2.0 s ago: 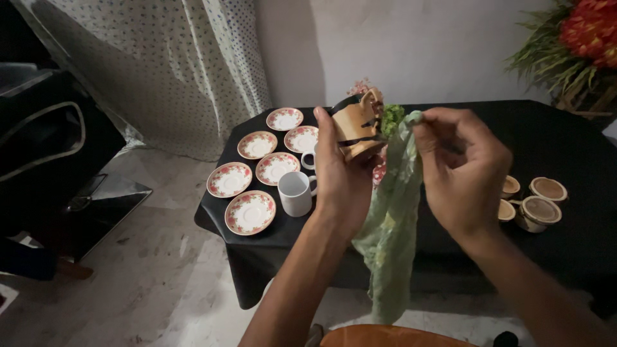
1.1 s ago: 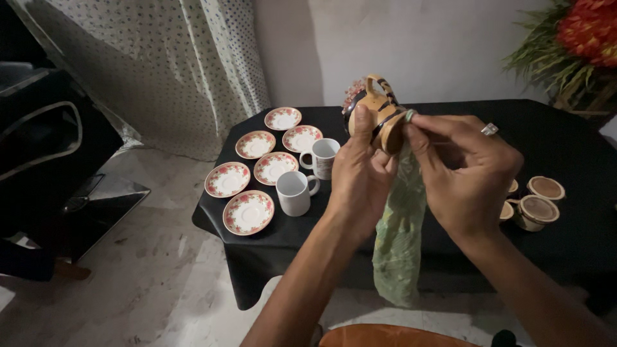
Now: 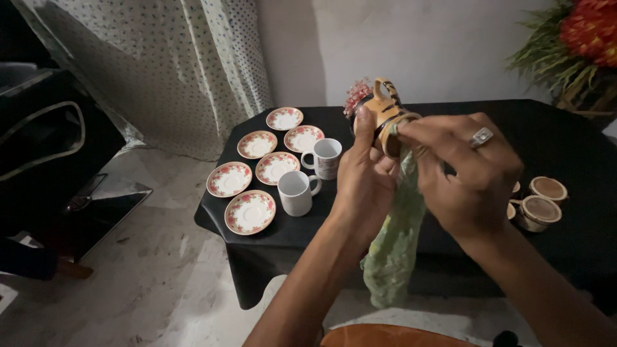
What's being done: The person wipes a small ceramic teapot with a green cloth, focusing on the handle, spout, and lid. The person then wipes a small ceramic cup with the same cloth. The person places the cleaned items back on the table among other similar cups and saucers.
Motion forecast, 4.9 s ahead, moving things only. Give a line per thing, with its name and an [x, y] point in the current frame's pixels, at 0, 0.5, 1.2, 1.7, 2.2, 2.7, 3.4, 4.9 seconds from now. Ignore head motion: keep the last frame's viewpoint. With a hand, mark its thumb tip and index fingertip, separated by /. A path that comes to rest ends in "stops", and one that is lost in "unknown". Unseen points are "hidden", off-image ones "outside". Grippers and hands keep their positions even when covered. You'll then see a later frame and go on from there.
tan and black ceramic cup: [384, 116] [373, 113] [380, 118] [384, 114] [371, 117] [380, 116] [371, 114] [362, 117]
light green cloth: [395, 228] [395, 234] [396, 223] [402, 239] [390, 235] [408, 227] [398, 238] [395, 221]
left hand: [359, 113]/[394, 117] [341, 105]/[388, 110] [346, 113]/[386, 116] [352, 110]/[399, 118] [335, 111]/[386, 107] [351, 111]/[391, 119] [338, 104]/[385, 111] [325, 102]/[360, 99]
right hand: [406, 134]/[408, 124] [406, 137]/[411, 130] [411, 124]/[421, 122] [389, 145]/[395, 133] [402, 146]/[388, 146] [413, 129]/[403, 124] [403, 155]/[392, 143] [394, 142]/[405, 100]

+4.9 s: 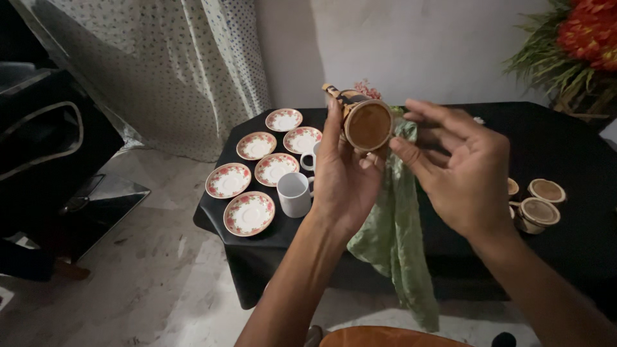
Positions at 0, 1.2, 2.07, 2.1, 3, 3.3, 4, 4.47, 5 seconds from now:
tan and black ceramic cup: [362, 120] [380, 113] [370, 114] [371, 113] [369, 110] [374, 110] [375, 108] [366, 106] [373, 131]
light green cloth: [395, 224] [418, 211] [400, 215] [399, 214] [392, 232] [392, 225] [403, 217] [387, 231] [407, 203]
left hand: [326, 105]/[361, 102] [359, 112]/[388, 115] [346, 112]/[370, 108] [348, 112]/[371, 109] [345, 112]/[366, 109] [356, 112]/[374, 108] [361, 113]/[379, 112] [341, 107]/[372, 106] [326, 112]/[381, 114]
right hand: [394, 145]/[405, 103] [400, 132]/[409, 113] [415, 134]/[408, 122] [411, 134]/[403, 123] [386, 154]/[389, 143] [401, 140]/[403, 126] [400, 138]/[405, 120] [404, 146]/[399, 135] [425, 118]/[425, 106]

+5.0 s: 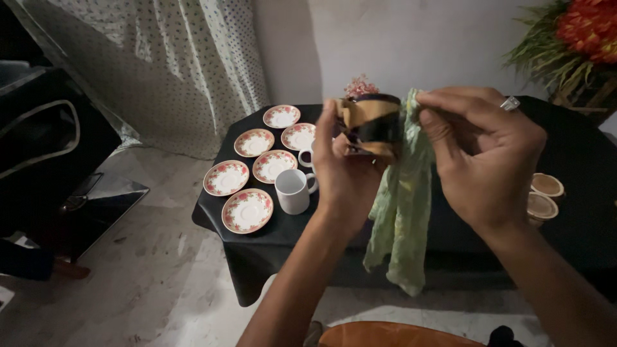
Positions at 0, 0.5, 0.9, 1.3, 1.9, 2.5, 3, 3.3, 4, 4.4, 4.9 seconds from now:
tan and black ceramic cup: [371, 125] [369, 129] [349, 120] [371, 129] [367, 119] [361, 140] [371, 148] [360, 144] [348, 134] [335, 150] [341, 147]
light green cloth: [405, 198] [399, 220] [388, 225] [402, 212] [402, 196] [398, 206] [396, 205] [381, 212] [407, 155] [399, 216] [384, 250]
left hand: [324, 106]/[380, 108] [332, 104]/[372, 108] [302, 101]/[363, 100] [338, 103]/[369, 104] [350, 107]/[363, 110] [324, 127]/[353, 127] [337, 130]/[367, 129] [320, 124]/[352, 124] [314, 116]/[348, 110] [306, 119]/[350, 124] [309, 117]/[351, 127]
right hand: [424, 112]/[424, 99] [393, 133]/[391, 125] [379, 154]/[372, 146] [425, 113]/[424, 104] [412, 122]/[411, 104] [430, 109]/[443, 83] [410, 123]/[423, 89] [387, 174]/[385, 109] [447, 114]/[446, 78] [366, 175]/[369, 146] [369, 209]/[361, 169]

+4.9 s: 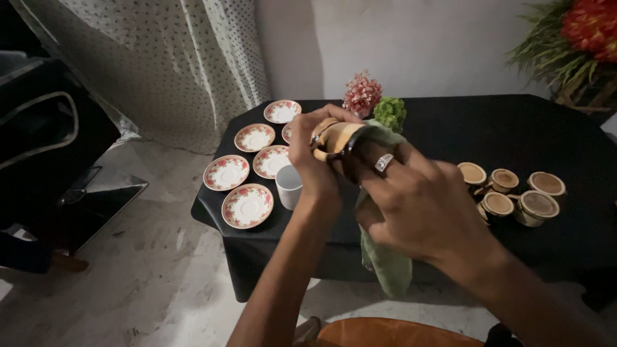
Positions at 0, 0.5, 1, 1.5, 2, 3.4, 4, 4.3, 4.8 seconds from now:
tan and black ceramic cup: [340, 143] [353, 153] [370, 149] [377, 133] [376, 135] [374, 139] [362, 151] [366, 147] [370, 139]
light green cloth: [384, 246] [364, 252] [373, 255] [425, 135] [370, 248] [417, 152] [387, 247] [376, 238] [420, 147]
left hand: [308, 112]/[351, 123] [315, 122]/[356, 133] [344, 111]/[355, 108] [367, 96]/[369, 97] [367, 106]/[360, 101] [355, 99]/[360, 97] [338, 99]/[352, 107] [341, 103]/[365, 108] [357, 93]/[376, 104]
right hand: [369, 205]/[360, 165] [348, 210]/[354, 160] [364, 189]/[367, 155] [380, 161]/[382, 149] [366, 183]/[372, 148] [366, 185]/[371, 164] [361, 211]/[355, 183] [355, 193]/[363, 180] [369, 180]/[375, 166]

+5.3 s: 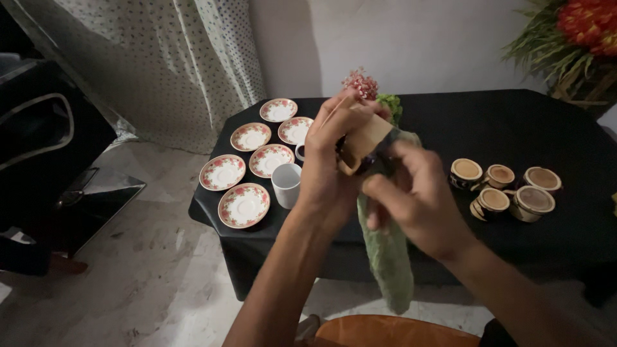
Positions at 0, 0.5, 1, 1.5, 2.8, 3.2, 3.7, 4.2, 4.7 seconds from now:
tan and black ceramic cup: [368, 141] [388, 109] [366, 140] [368, 139] [375, 128] [336, 119] [337, 122] [363, 142] [357, 127]
light green cloth: [386, 241] [382, 222] [422, 140] [392, 240] [388, 172] [370, 199] [387, 180] [385, 211] [385, 195]
left hand: [357, 109]/[360, 92] [358, 92]/[363, 90] [350, 90]/[366, 93] [363, 106]/[357, 92] [353, 95]/[371, 99] [307, 88]/[339, 94] [298, 96]/[334, 100] [338, 96]/[366, 114] [325, 97]/[362, 102]
right hand: [367, 183]/[359, 170] [373, 159]/[378, 152] [363, 176]/[363, 162] [363, 176]/[355, 171] [361, 181]/[361, 171] [375, 153]/[374, 118] [402, 114]/[415, 84] [382, 138]/[380, 110] [388, 126]/[400, 110]

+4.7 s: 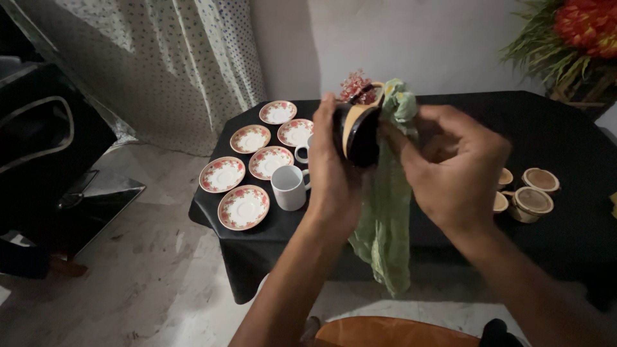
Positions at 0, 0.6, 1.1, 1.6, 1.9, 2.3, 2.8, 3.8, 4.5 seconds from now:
tan and black ceramic cup: [359, 130] [338, 99] [369, 111] [374, 105] [363, 100] [352, 99] [350, 110] [353, 108] [360, 109]
light green cloth: [386, 198] [379, 196] [403, 184] [414, 190] [397, 202] [393, 193] [399, 193] [398, 203] [399, 215]
left hand: [327, 99]/[363, 105] [303, 91]/[338, 90] [352, 105]/[364, 102] [377, 105]/[371, 98] [353, 99]/[348, 91] [331, 95]/[338, 85] [335, 97]/[349, 99] [328, 95]/[365, 94] [353, 98]/[379, 111]
right hand: [389, 129]/[401, 114] [399, 131]/[400, 127] [436, 99]/[432, 79] [402, 114]/[413, 104] [374, 139]/[381, 128] [416, 110]/[423, 99] [390, 126]/[400, 101] [381, 146]/[384, 129] [392, 136]/[396, 120]

